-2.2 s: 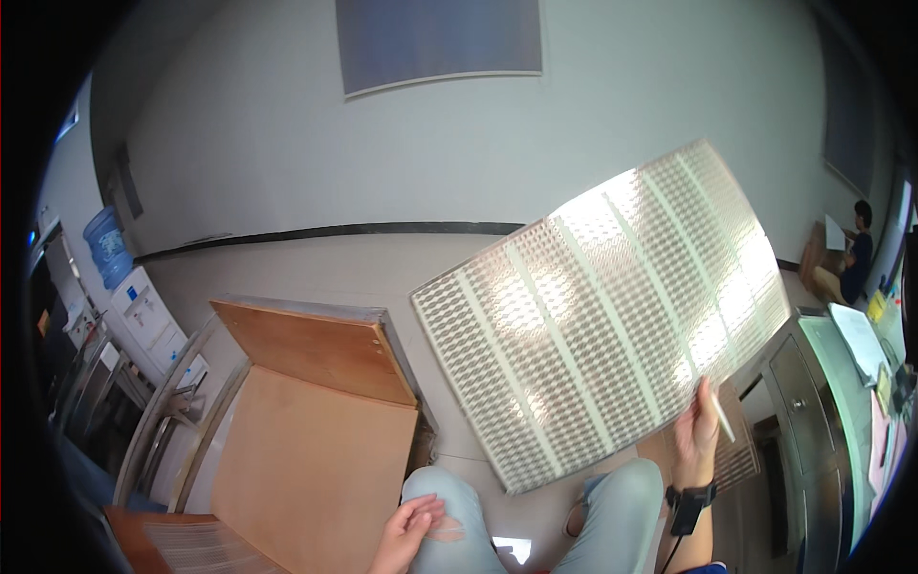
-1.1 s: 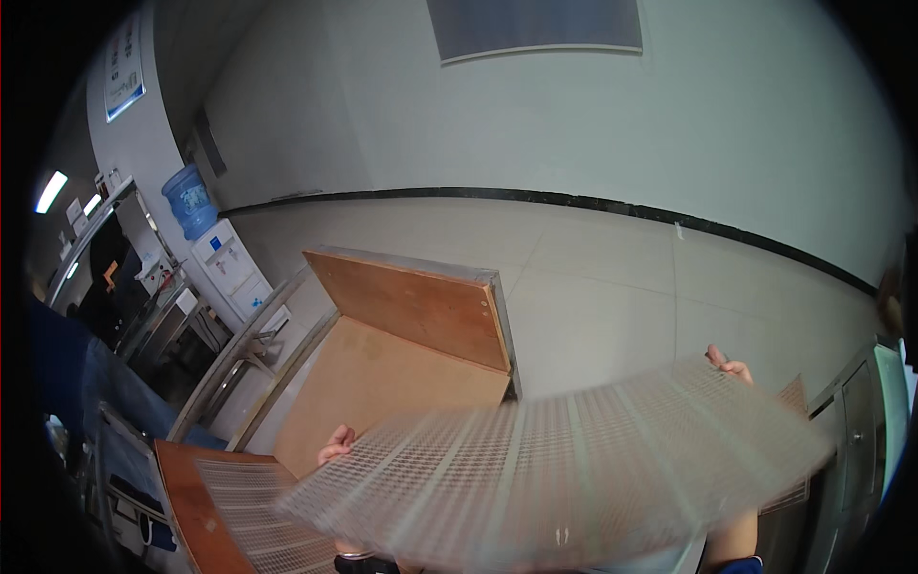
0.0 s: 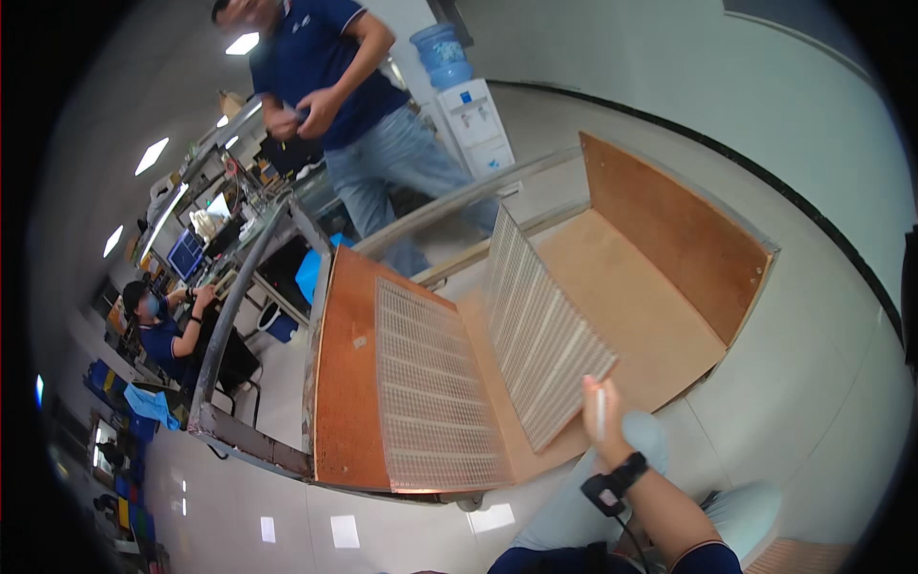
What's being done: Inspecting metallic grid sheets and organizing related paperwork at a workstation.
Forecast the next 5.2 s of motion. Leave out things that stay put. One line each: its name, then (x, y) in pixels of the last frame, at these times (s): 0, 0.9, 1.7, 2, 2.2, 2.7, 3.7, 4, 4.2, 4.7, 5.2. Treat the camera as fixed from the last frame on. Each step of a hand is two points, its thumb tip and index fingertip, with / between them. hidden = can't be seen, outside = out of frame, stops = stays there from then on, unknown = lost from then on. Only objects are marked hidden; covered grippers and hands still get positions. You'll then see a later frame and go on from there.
metallic grid sheet: (542, 337) (433, 397) stops
white pen-shaped tool: (600, 413) (612, 567) (677, 569) (603, 555) (615, 545) hidden hidden hidden hidden hidden hidden
left hand: outside (530, 573)/(515, 571) (492, 568)/(485, 559) outside outside/(491, 573) (629, 559)/(636, 553) (526, 565)/(550, 535) outside/(536, 551) outside/(537, 554) (497, 557)/(515, 542) (533, 537)/(550, 523)
right hand: (585, 379)/(586, 395) outside/(577, 570) outside/(646, 558) (579, 556)/(570, 543) (585, 542)/(576, 532) unknown

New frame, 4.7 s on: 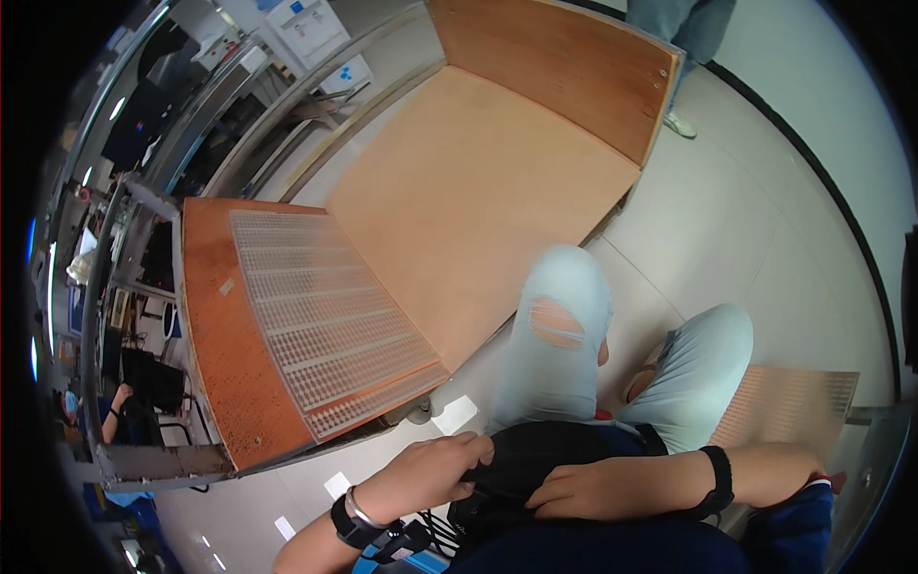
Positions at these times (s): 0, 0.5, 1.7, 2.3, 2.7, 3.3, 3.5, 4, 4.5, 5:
left hand: (469, 485)/(480, 459) (498, 448)/(509, 425) (481, 431)/(496, 428) (490, 441)/(503, 435) (493, 437)/(510, 431) (501, 431)/(513, 436) (500, 431)/(513, 439) (500, 431)/(507, 442) (500, 427)/(507, 436) (500, 441)/(517, 436)
right hand: (572, 517)/(539, 512) (534, 491)/(513, 481) (510, 462)/(507, 456) (509, 462)/(511, 454) (514, 466)/(519, 460) (527, 460)/(526, 453) (524, 456)/(521, 451) (520, 457)/(519, 451) (522, 468)/(521, 462) (529, 470)/(526, 463)

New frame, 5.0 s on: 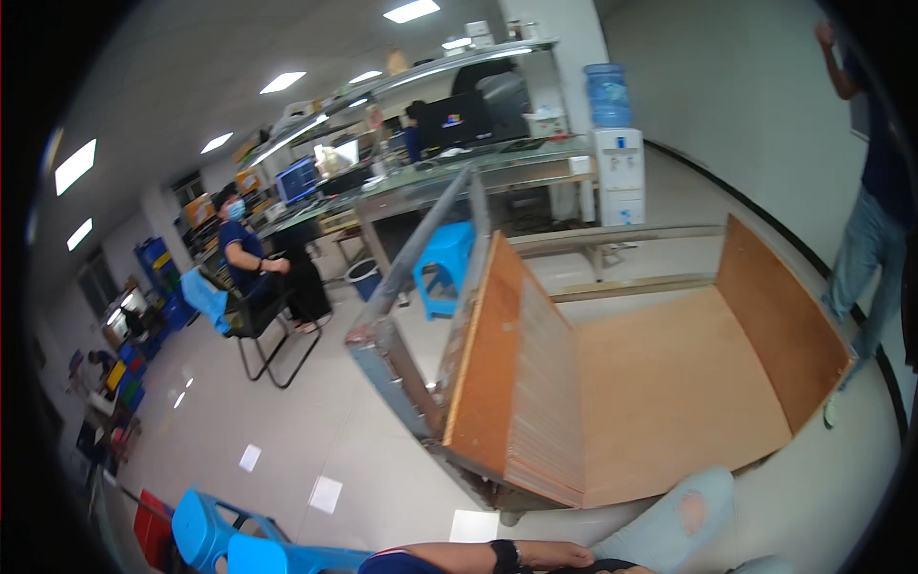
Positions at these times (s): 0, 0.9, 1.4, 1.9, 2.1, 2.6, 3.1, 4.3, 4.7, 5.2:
small clear plastic bag: hidden hidden (799, 468) (827, 478) (833, 488) (779, 509) (771, 502) (761, 502) (777, 501) (777, 506)
left hand: (590, 564)/(596, 570) outside/(606, 570) outside outside outside (771, 499)/(779, 495) (764, 492)/(764, 488) (726, 516)/(737, 511) outside outside
right hand: outside (641, 572)/(635, 565) (810, 467)/(803, 462) (834, 485)/(830, 477) (840, 490)/(835, 483) (796, 513)/(794, 504) (757, 514)/(792, 471) (777, 499)/(779, 484) (792, 496)/(801, 478) (790, 499)/(790, 486)

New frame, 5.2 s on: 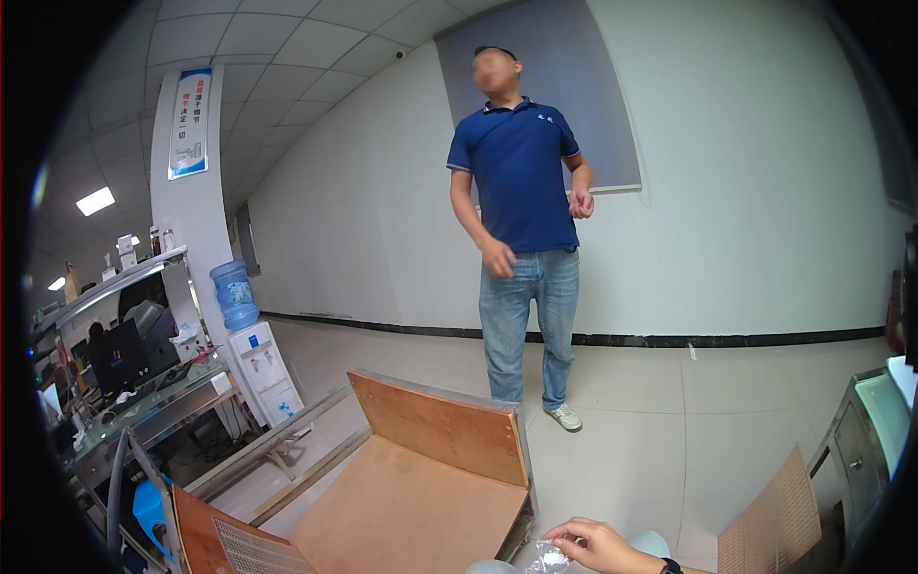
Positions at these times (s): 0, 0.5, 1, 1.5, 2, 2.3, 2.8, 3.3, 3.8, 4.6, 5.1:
small clear plastic bag: (551, 557) (559, 525) (666, 400) (678, 357) (645, 350) (605, 336) hidden hidden hidden hidden hidden
right hand: (557, 543)/(546, 538) (582, 511)/(570, 503) (684, 406)/(673, 388) (703, 368)/(693, 347) (670, 364)/(659, 342) (629, 363)/(625, 331) (598, 372)/(589, 343) outside outside outside outside

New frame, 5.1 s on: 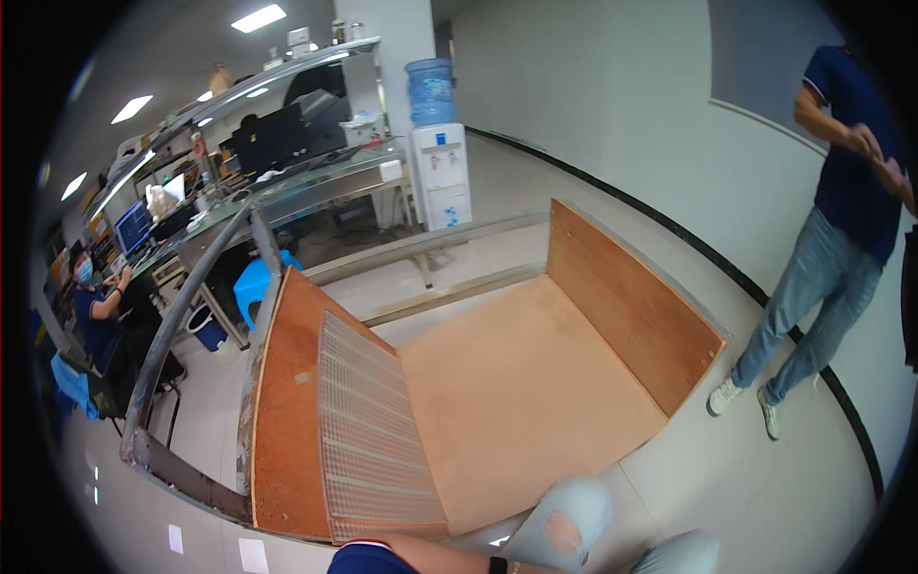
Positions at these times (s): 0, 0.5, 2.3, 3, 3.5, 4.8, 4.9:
left hand: outside outside (648, 551)/(637, 549) outside unknown

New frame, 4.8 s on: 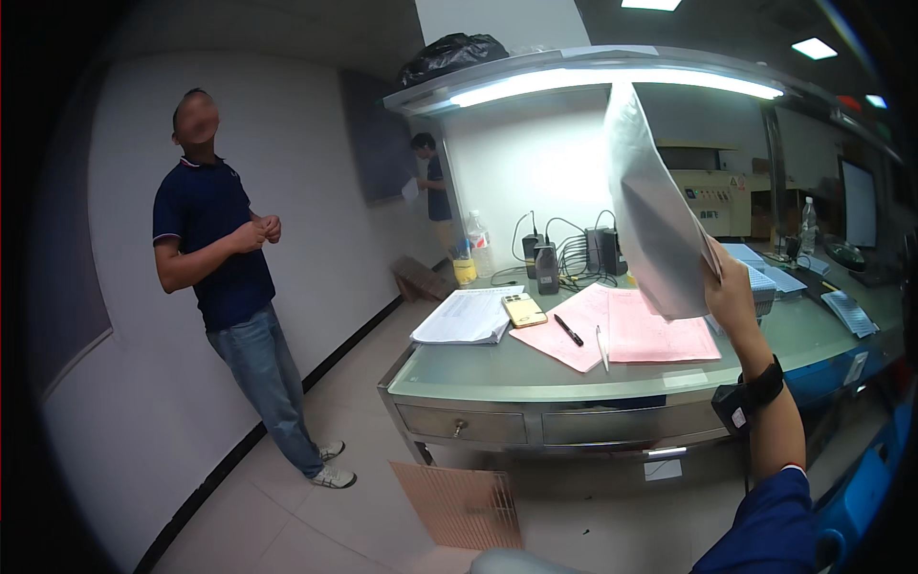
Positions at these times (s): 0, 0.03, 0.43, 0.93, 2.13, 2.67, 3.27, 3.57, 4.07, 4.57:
stack of pink and white sleeved documents: (657, 215) (650, 215) (402, 521) hidden outside outside outside outside outside outside
right hand: (702, 261)/(696, 235) (698, 265)/(692, 234) (522, 555)/(489, 534) outside outside outside (511, 571)/(499, 566) outside/(496, 569) (527, 571)/(513, 565) (519, 561)/(520, 571)

